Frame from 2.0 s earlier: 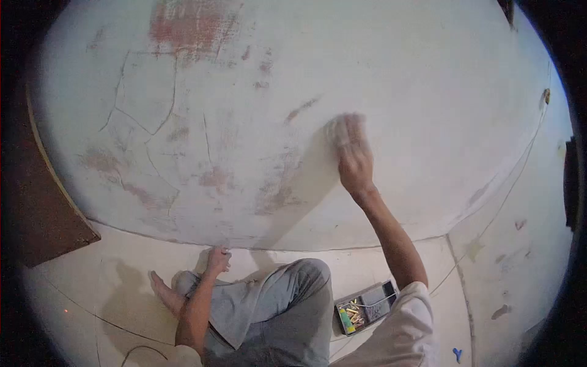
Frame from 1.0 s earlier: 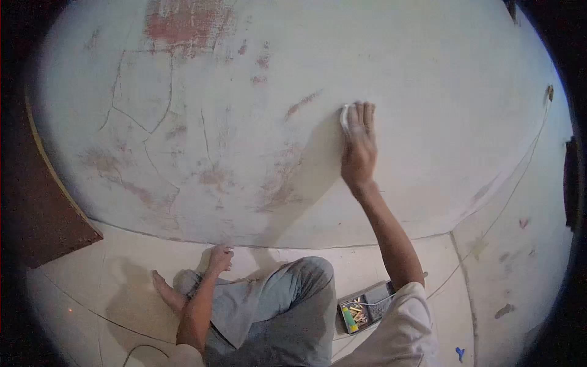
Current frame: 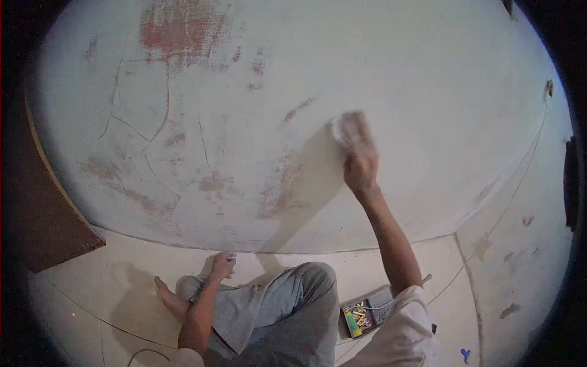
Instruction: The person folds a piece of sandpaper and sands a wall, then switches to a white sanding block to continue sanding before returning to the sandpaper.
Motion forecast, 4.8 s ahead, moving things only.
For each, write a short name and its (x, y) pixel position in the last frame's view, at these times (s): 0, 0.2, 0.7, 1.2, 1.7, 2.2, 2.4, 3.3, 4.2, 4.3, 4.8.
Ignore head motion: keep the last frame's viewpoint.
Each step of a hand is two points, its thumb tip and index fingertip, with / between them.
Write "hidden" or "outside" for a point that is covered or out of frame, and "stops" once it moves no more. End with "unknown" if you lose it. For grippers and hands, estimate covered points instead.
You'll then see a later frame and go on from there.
folded maroon sandpaper with white dusty side: (347, 128) (341, 129) (368, 122) (312, 142) (339, 130) (365, 123) (330, 132) (339, 129) (316, 143) (369, 124) (363, 126)
right hand: (348, 140)/(343, 117) (354, 135)/(355, 113) (354, 131)/(362, 109) (337, 138)/(337, 118) (334, 144)/(332, 126) (341, 140)/(343, 121) (342, 136)/(346, 119) (338, 148)/(336, 125) (335, 143)/(333, 123) (343, 139)/(343, 118) (346, 140)/(349, 119)

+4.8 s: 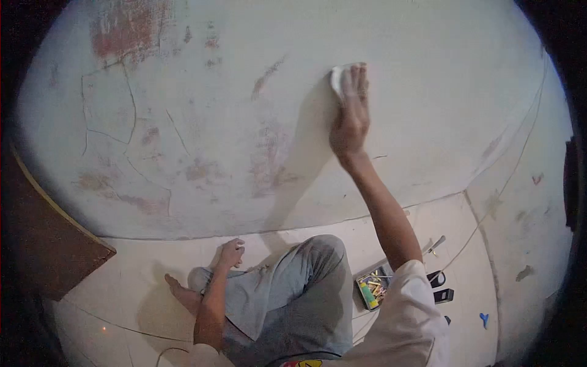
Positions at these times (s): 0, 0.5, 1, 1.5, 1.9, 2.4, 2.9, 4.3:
folded maroon sandpaper with white dusty side: (346, 82) (340, 78) (311, 95) (260, 221) (253, 246) (251, 243) (255, 240) (254, 245)
left hand: (243, 248)/(243, 241) (243, 248)/(242, 241) (242, 248)/(242, 242) (242, 240)/(244, 239) (238, 242)/(238, 241) (239, 240)/(238, 237) (242, 239)/(235, 231) (243, 235)/(241, 230)
right hand: (330, 100)/(328, 76) (337, 90)/(339, 67) (316, 106)/(311, 85) (262, 225)/(259, 217) (251, 237)/(250, 238) (255, 237)/(254, 235) (260, 239)/(259, 230) (253, 234)/(248, 233)

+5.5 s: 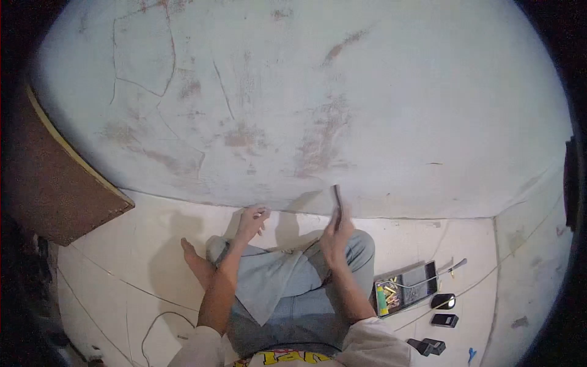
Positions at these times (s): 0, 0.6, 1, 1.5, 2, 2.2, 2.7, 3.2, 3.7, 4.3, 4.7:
folded maroon sandpaper with white dusty side: (336, 204) (369, 145) (369, 144) (380, 133) (384, 121) (385, 135) (386, 138) (387, 143) (385, 145) (383, 144) (382, 131)
right hand: (337, 205)/(339, 191) (348, 149)/(362, 124) (349, 151)/(360, 125) (359, 141)/(366, 115) (363, 137)/(369, 109) (366, 144)/(371, 118) (369, 147)/(376, 120) (370, 151)/(374, 125) (372, 155)/(376, 130) (364, 153)/(371, 128) (363, 150)/(372, 126)

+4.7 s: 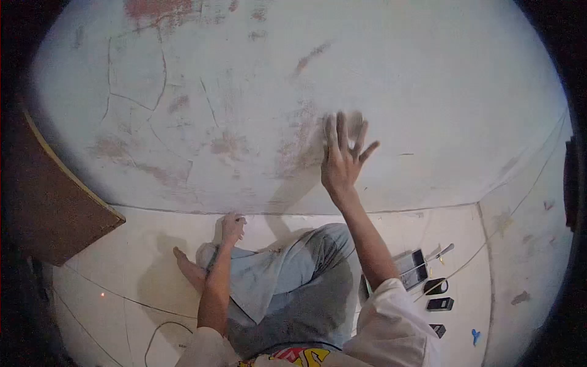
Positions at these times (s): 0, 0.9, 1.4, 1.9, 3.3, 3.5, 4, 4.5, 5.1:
folded maroon sandpaper with white dusty side: (343, 127) (341, 94) (337, 95) (343, 97) (351, 141) (342, 105) (341, 120) (342, 129) (337, 102)
right hand: (328, 146)/(333, 124) (323, 111)/(330, 83) (325, 116)/(325, 88) (326, 116)/(329, 87) (335, 151)/(336, 127) (326, 120)/(326, 93) (327, 131)/(328, 106) (327, 136)/(329, 112) (324, 118)/(324, 90)

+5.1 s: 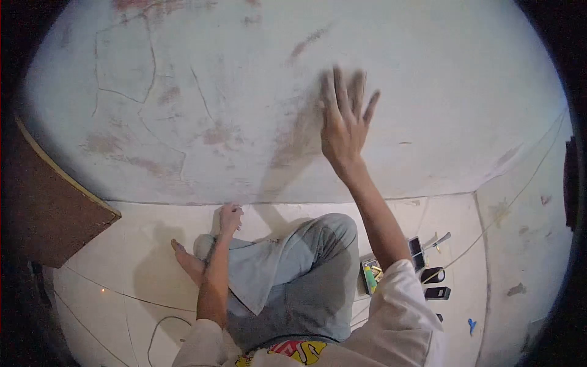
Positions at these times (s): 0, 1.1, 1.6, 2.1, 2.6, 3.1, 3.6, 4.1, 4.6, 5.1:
folded maroon sandpaper with white dusty side: (343, 89) (341, 77) (348, 107) (344, 115) (343, 128) (343, 141) (341, 142) (341, 137) (344, 112) (354, 82)
right hand: (329, 105)/(330, 76) (325, 98)/(326, 71) (333, 118)/(334, 95) (331, 122)/(329, 99) (332, 135)/(330, 113) (334, 146)/(331, 126) (331, 142)/(330, 123) (331, 141)/(330, 122) (327, 124)/(331, 101) (333, 93)/(339, 67)

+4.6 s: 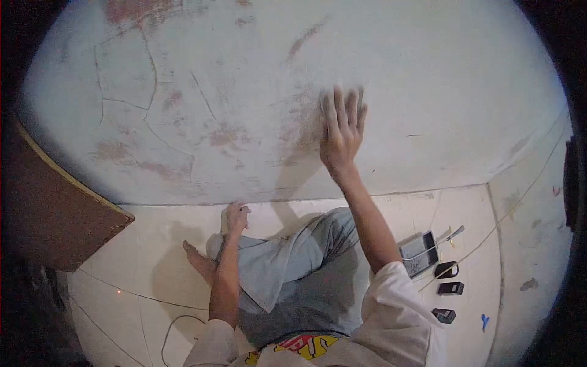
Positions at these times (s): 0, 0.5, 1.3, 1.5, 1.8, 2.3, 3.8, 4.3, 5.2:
folded maroon sandpaper with white dusty side: (341, 104) (347, 72) (336, 141) (343, 83) (336, 142) (341, 130) (344, 77) (272, 208) (265, 223)
left hand: (247, 206)/(245, 202) (247, 207)/(245, 203) (246, 208)/(245, 202) (247, 207)/(245, 202) (249, 211)/(248, 204) (249, 211)/(248, 204) (248, 213)/(248, 206) (265, 208)/(258, 197) (259, 226)/(244, 222)
right hand: (326, 117)/(327, 94) (327, 85)/(330, 59) (320, 142)/(322, 123) (320, 98)/(328, 73) (319, 141)/(328, 120) (326, 131)/(332, 110) (322, 94)/(329, 66) (283, 200)/(280, 198) (277, 215)/(279, 207)

